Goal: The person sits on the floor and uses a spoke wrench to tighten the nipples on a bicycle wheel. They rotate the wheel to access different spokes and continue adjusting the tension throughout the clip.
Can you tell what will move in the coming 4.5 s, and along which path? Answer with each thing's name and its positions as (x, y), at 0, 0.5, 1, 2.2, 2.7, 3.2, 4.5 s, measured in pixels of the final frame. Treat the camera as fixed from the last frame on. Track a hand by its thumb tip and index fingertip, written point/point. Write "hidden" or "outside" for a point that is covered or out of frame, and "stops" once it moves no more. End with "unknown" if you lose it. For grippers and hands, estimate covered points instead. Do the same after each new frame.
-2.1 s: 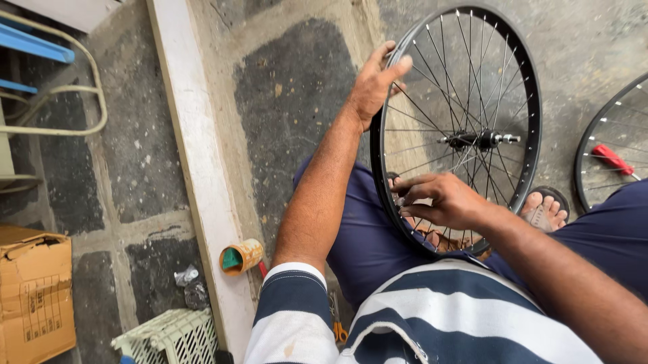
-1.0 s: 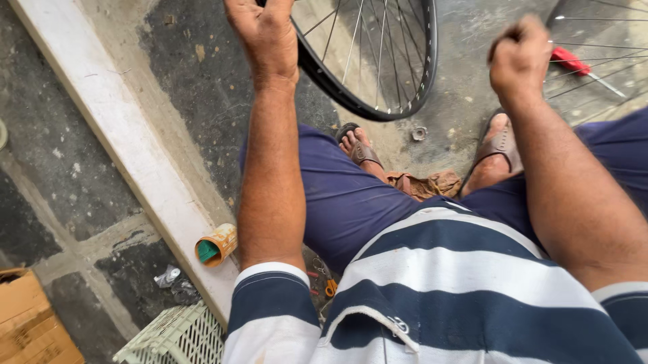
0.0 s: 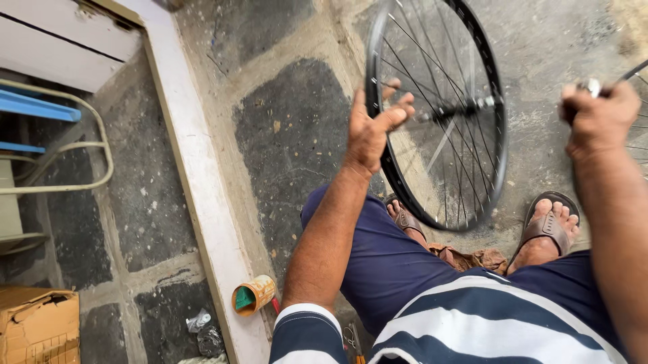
black spoked bicycle wheel: (438, 111) (459, 135) (468, 136) (456, 137) (454, 139) (457, 139) (450, 142)
round silver spoke wrench: (590, 88) (443, 141) (426, 147) (422, 147) (413, 155) (393, 163) (391, 170)
left hand: (399, 111)/(377, 70) (385, 103)/(397, 108) (377, 107)/(388, 113) (372, 111)/(380, 119) (372, 113)/(381, 120) (372, 115)/(381, 121) (384, 102)/(377, 130)
right hand: (565, 91)/(579, 93) (427, 148)/(433, 137) (410, 171)/(415, 155) (410, 168)/(413, 154) (405, 175)/(411, 162) (394, 169)/(389, 160) (388, 182)/(386, 164)

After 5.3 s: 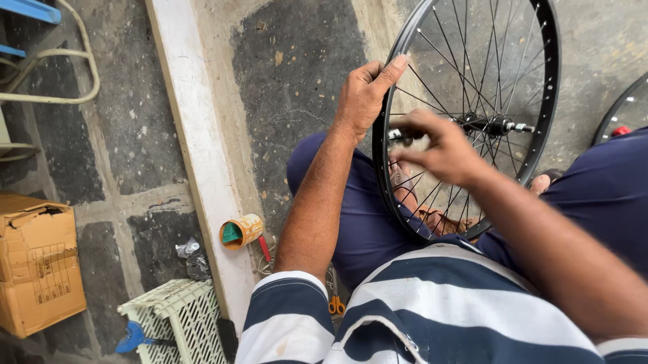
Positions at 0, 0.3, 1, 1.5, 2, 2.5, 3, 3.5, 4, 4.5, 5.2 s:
round silver spoke wrench: (397, 135) (397, 144) (393, 139) (395, 149) (399, 186) (396, 194) stops
left hand: (402, 62)/(387, 94) (404, 64)/(388, 95) (401, 64)/(391, 87) (406, 77)/(405, 34) (386, 54)/(396, 59) (391, 56)/(394, 71) (406, 67)/(405, 72) (405, 65)/(405, 67) (401, 64)/(402, 65) (402, 65)/(402, 69) (401, 69)/(401, 73)
right hand: (395, 154)/(393, 133) (391, 155)/(390, 129) (389, 150)/(390, 129) (393, 151)/(396, 138) (402, 197)/(402, 186) (400, 197)/(392, 189) (399, 205)/(389, 184) (400, 193)/(392, 185) (403, 204)/(397, 187) stops

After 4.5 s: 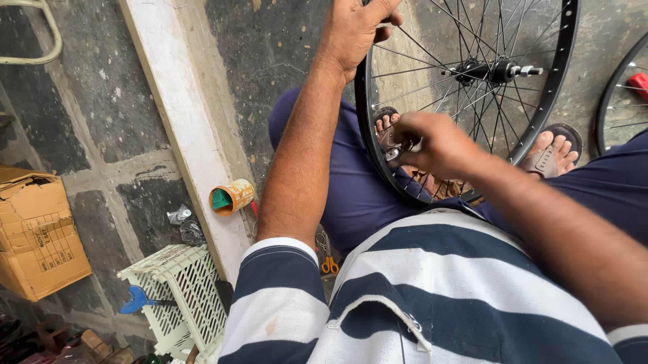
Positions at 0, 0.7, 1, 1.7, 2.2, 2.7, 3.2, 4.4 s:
black spoked bicycle wheel: (469, 71) (467, 72) (465, 74) (465, 74) (462, 74) (462, 74) (457, 74) (452, 72)
round silver spoke wrench: (393, 154) (393, 154) (390, 156) (389, 156) (393, 157) (392, 157) (389, 161) (380, 106)
left hand: outside/(396, 3) (395, 3)/(396, 9) (397, 2)/(397, 8) (398, 2)/(398, 10) (396, 3)/(397, 13) outside/(399, 4) outside outside/(378, 2)
right hand: (396, 164)/(393, 144) (397, 166)/(394, 145) (396, 166)/(394, 151) (397, 165)/(398, 150) (395, 166)/(387, 149) (397, 167)/(383, 146) (390, 164)/(385, 149) (378, 120)/(374, 96)

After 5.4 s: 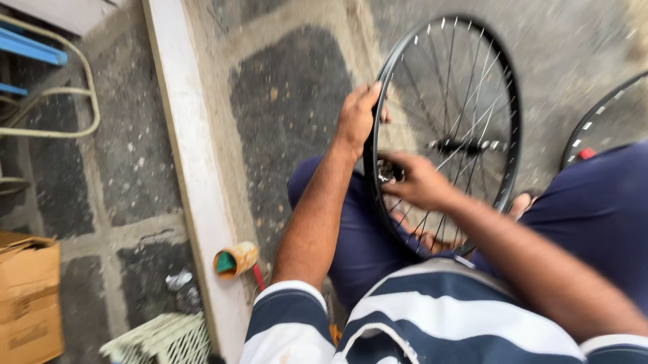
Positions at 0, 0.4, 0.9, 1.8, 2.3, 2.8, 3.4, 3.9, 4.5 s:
round silver spoke wrench: (388, 172) (388, 180) (389, 174) (395, 184) (384, 167) (382, 162) (384, 168) (383, 174) (385, 164)
left hand: (375, 86)/(384, 99) (381, 88)/(389, 101) (382, 87)/(391, 99) (376, 86)/(399, 90) (377, 90)/(396, 97) (378, 89)/(396, 97) (379, 90)/(397, 99) (382, 92)/(398, 100) (378, 80)/(393, 78)
right hand: (385, 187)/(381, 163) (390, 188)/(386, 173) (388, 184)/(393, 171) (401, 193)/(400, 180) (389, 172)/(387, 164) (381, 173)/(380, 160) (385, 182)/(380, 164) (388, 181)/(388, 169) (384, 180)/(383, 161)

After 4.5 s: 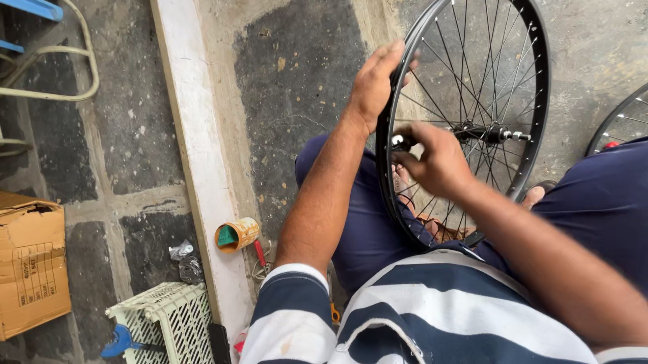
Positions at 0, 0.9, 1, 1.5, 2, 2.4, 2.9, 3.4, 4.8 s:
black spoked bicycle wheel: (465, 125) (466, 120) (468, 118) (471, 121) (472, 125) (471, 123) (467, 125) (464, 125) (452, 132)
round silver spoke wrench: (399, 142) (395, 150) (397, 155) (402, 153) (403, 158) (403, 156) (400, 156) (398, 160) (396, 166)
left hand: (397, 47)/(412, 45) (392, 58)/(407, 69) (391, 58)/(406, 69) (398, 61)/(409, 75) (401, 59)/(409, 76) (399, 60)/(408, 77) (398, 60)/(408, 78) (396, 56)/(406, 73) (398, 53)/(413, 46)
right hand: (397, 159)/(397, 138) (397, 153)/(396, 146) (405, 152)/(398, 148) (405, 164)/(406, 153) (398, 174)/(395, 145) (401, 170)/(397, 149) (397, 169)/(393, 151) (398, 167)/(400, 151) (396, 173)/(392, 165)

